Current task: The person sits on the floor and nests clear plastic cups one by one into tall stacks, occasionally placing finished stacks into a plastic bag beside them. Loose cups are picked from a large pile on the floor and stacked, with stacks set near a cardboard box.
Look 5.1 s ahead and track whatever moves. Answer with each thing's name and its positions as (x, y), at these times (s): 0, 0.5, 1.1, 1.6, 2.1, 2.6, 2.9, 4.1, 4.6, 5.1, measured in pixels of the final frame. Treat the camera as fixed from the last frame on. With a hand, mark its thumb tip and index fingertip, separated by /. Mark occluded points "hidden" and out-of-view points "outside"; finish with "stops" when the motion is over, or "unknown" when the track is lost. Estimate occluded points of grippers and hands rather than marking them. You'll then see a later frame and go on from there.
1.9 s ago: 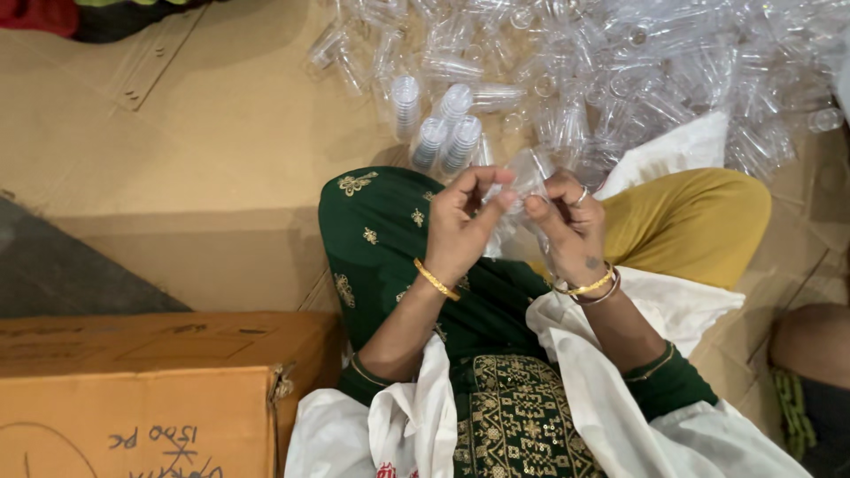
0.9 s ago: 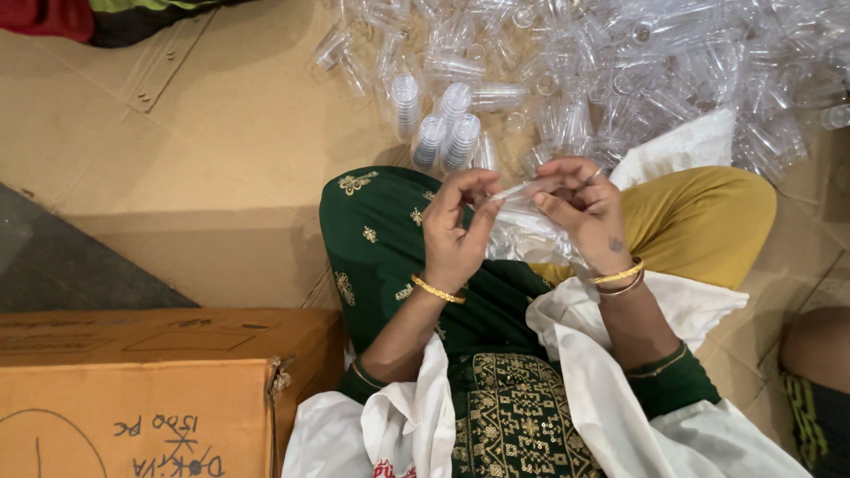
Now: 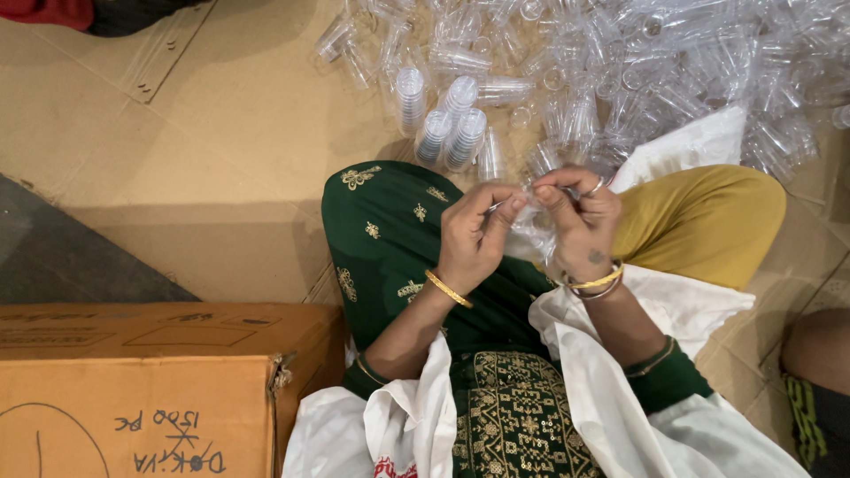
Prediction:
stack of clear plastic cups: (466, 137) (466, 137) (466, 137) (466, 137) (466, 137) (466, 137) (466, 137) (489, 172) (486, 170) (494, 177)
clear plastic sleeve bag: (530, 226) (513, 233) (515, 226) (514, 227) (501, 235) (478, 185) (492, 166) (488, 176) (482, 173) (490, 179)
large bundle of whitish plastic bags: (688, 143) (688, 143) (688, 143) (688, 143) (688, 143) (688, 143) (688, 143) (688, 143) (708, 142) (728, 205)
left hand: (520, 198)/(517, 194) (504, 205)/(507, 212) (497, 192)/(499, 199) (520, 212)/(513, 204) (472, 220)/(464, 214) (436, 157)/(435, 133) (452, 152)/(455, 147) (451, 157)/(457, 157) (439, 158)/(428, 143) (439, 175)/(411, 148)
right hand: (537, 187)/(543, 187) (541, 178)/(532, 194) (522, 186)/(538, 191) (537, 187)/(541, 189) (548, 185)/(539, 185) (501, 136)/(513, 121) (488, 119)/(477, 114) (544, 180)/(535, 151) (602, 167)/(602, 145) unknown

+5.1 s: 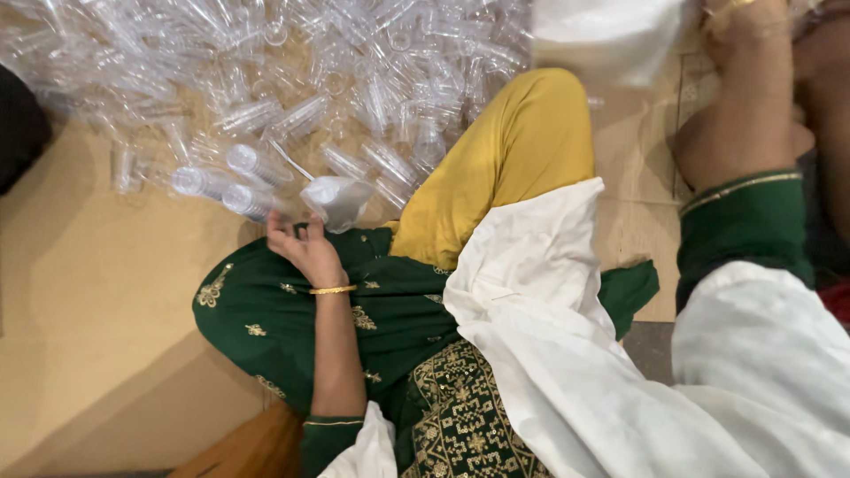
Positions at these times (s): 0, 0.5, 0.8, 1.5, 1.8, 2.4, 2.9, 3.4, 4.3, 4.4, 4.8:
clear plastic sleeve bag: (339, 202) (339, 202) (339, 202) (345, 191) (355, 198) (357, 199) (351, 191) stops
large bundle of whitish plastic bags: (558, 89) (608, 120) (609, 131) (605, 157) (609, 155) (621, 157) (627, 148) (643, 83) stops
small bunch of clear plastic bags: hidden hidden hidden hidden hidden hidden (643, 117) (666, 95) (622, 89) (561, 133) (523, 124)
left hand: (317, 214)/(276, 207) (295, 241)/(252, 235) (294, 245)/(252, 242) (355, 209)/(309, 196) (365, 210)/(330, 195) (366, 218)/(329, 200) (318, 232)/(276, 234) (452, 226)/(445, 230) (568, 198)/(516, 111) (561, 178)/(533, 113) (469, 155)/(465, 164)

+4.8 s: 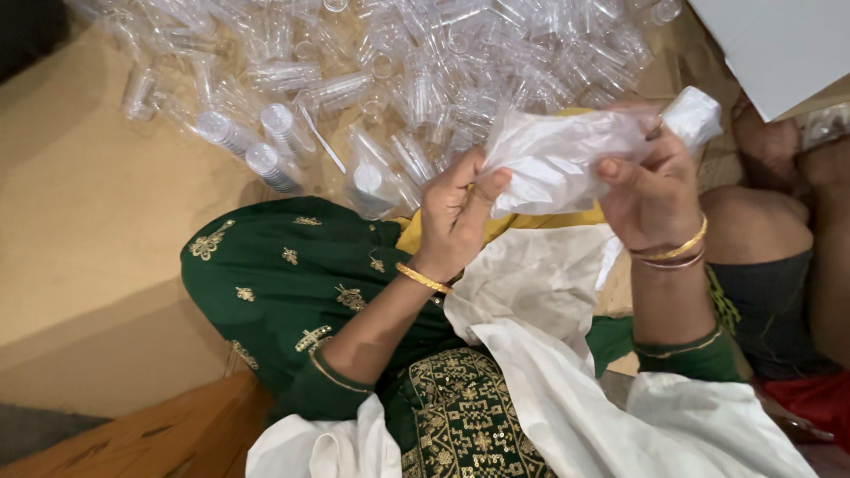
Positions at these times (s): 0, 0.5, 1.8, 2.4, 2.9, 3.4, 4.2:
stack of clear plastic cups: (375, 186) (375, 186) (375, 186) (389, 170) (376, 181) (389, 169) (388, 174)
stack of clear plastic cups: (272, 169) (272, 169) (272, 169) (272, 169) (272, 169) (292, 149) (279, 153)
clear plastic sleeve bag: (380, 182) (380, 182) (380, 182) (400, 170) (388, 176) (391, 171) (386, 180)
small bunch of clear plastic bags: (564, 159) (543, 176) (515, 184) (467, 173) (449, 175) (414, 192) (423, 195)
left hand: (506, 176)/(497, 183) (503, 191)/(491, 174) (431, 175)/(382, 135) (411, 170)/(379, 147) (343, 167)/(274, 147) (319, 145)/(266, 138) (329, 151)/(282, 145)
right hand: (605, 168)/(615, 117) (565, 164)/(587, 148) (542, 139)/(541, 140) (457, 148)/(459, 139) (431, 146)/(431, 135) (377, 185)/(381, 138) (379, 198)/(387, 168)

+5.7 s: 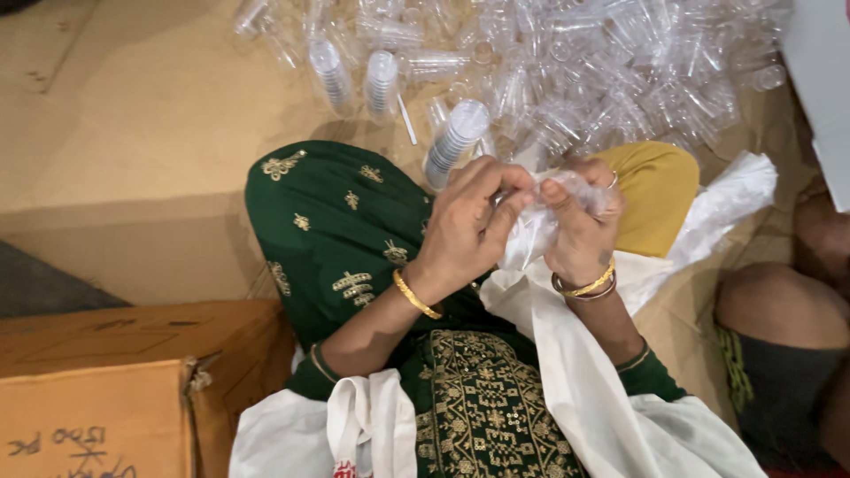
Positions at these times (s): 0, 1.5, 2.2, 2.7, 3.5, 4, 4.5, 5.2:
stack of clear plastic cups: (442, 165) (444, 174) (471, 161) (606, 248) (708, 340) (684, 316) stops
stack of clear plastic cups: (461, 129) (477, 126) (525, 123) (743, 329) (775, 304) (719, 262) stops
stack of clear plastic cups: (381, 85) (381, 85) (381, 85) (381, 85) (381, 85) (381, 85) (381, 85) (435, 149)
small bunch of clear plastic bags: (551, 212) (482, 184) (486, 208) (520, 291) (634, 394) (690, 355) (522, 208) (506, 210)
clear plastic sleeve bag: hidden (472, 139) (512, 135) (706, 302) (751, 317) (706, 284) stops
left hand: (525, 197)/(514, 191) (424, 153)/(420, 136) (460, 182)/(451, 139) (521, 240)/(557, 190) (532, 243)/(539, 191) (506, 227)/(507, 184) (408, 116)/(379, 71) (438, 155)/(428, 131)
right hand: (548, 185)/(559, 181) (480, 132)/(478, 128) (495, 170)/(493, 165) (518, 246)/(539, 200) (644, 356)/(649, 355) (702, 311)/(711, 327) (540, 181)/(540, 168) (523, 152)/(524, 158)

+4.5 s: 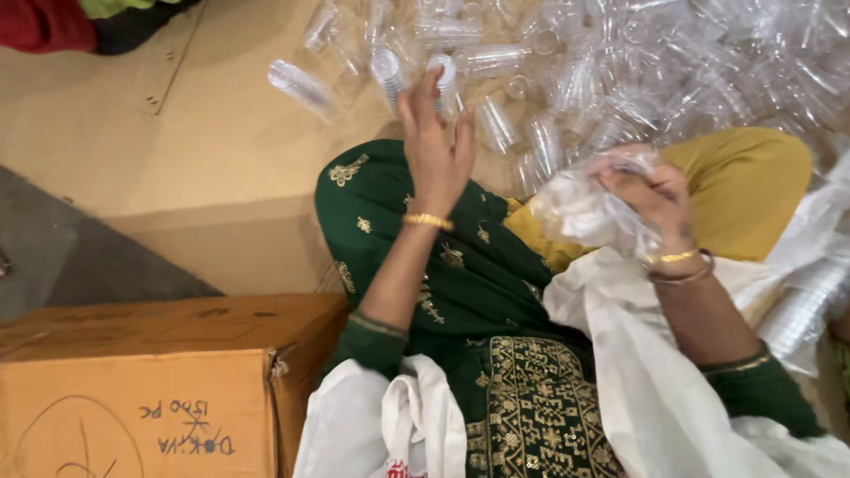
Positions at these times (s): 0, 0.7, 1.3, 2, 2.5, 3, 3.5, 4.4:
stack of clear plastic cups: (444, 82) (496, 146) (497, 152) (497, 162) stops
small bunch of clear plastic bags: (591, 206) (573, 209) (570, 198) (574, 198) (578, 216) (581, 206) (582, 215) (589, 256)
left hand: (469, 115)/(439, 71) (499, 152)/(489, 127) (568, 173)/(549, 166) (569, 163)/(561, 160) (577, 203)/(574, 202) (560, 175)/(553, 172) (562, 191)/(551, 184) (479, 185)/(476, 166)
right hand: (612, 177)/(612, 162) (592, 147)/(593, 153) (588, 146)/(591, 151) (599, 141)/(600, 157) (606, 143)/(600, 151) (601, 154)/(598, 163) (592, 157)/(589, 170) (576, 189)/(568, 183)

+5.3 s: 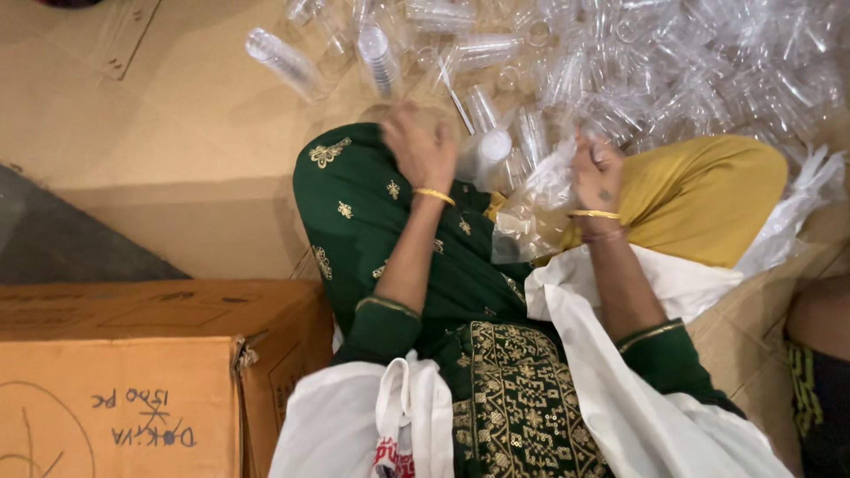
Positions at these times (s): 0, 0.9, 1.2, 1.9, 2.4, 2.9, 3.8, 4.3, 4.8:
stack of clear plastic cups: (487, 154) (487, 154) (487, 154) (487, 154) (487, 154) (504, 156) (521, 157) (658, 221) (760, 370)
stack of clear plastic cups: (380, 60) (362, 53) (449, 96) (513, 120) (513, 120) (548, 125) (582, 130) (787, 269) (831, 377)
small bunch of clear plastic bags: (542, 206) (585, 188) (564, 201) (558, 183) (543, 230) (597, 146) (549, 197) (596, 272) (698, 386)
clear plastic sleeve bag: (489, 159) (489, 159) (489, 159) (489, 159) (489, 159) (501, 161) (515, 163) (643, 220) (745, 369)
clear plastic sleeve bag: hidden hidden hidden hidden hidden (526, 114) (571, 134) (748, 246) (801, 374)
left hand: (445, 126)/(412, 105) (402, 66)/(346, 48) (479, 138)/(454, 112) (566, 190)/(535, 126) (534, 200)/(538, 196) (447, 122)/(466, 89) (505, 185)/(509, 135) (586, 233)/(623, 171) (496, 159)/(483, 122)
right hand: (578, 134)/(572, 153) (624, 159)/(639, 147) (633, 148)/(635, 142) (603, 147)/(585, 139) (601, 158)/(581, 172) (569, 103)/(571, 100) (544, 153)/(541, 132) (611, 230)/(637, 200) (740, 365)/(773, 370)

